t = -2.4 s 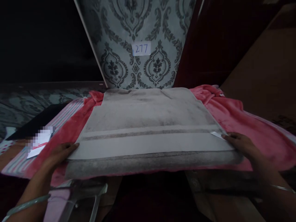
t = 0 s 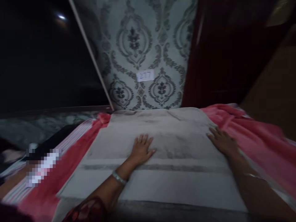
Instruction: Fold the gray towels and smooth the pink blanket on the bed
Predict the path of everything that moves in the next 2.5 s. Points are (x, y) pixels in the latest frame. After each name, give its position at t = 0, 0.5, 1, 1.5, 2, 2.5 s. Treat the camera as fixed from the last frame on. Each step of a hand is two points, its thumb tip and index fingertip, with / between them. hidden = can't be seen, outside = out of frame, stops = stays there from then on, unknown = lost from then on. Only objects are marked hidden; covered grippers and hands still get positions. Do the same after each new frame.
gray towel with pale bands: (155, 151) (158, 147) (155, 149) (156, 149) (158, 152) (159, 158)
left hand: (153, 150)/(151, 138) (112, 135)/(109, 131) (114, 135)/(110, 132) (136, 152)/(135, 141) (115, 154)/(113, 145) (93, 164)/(93, 155)

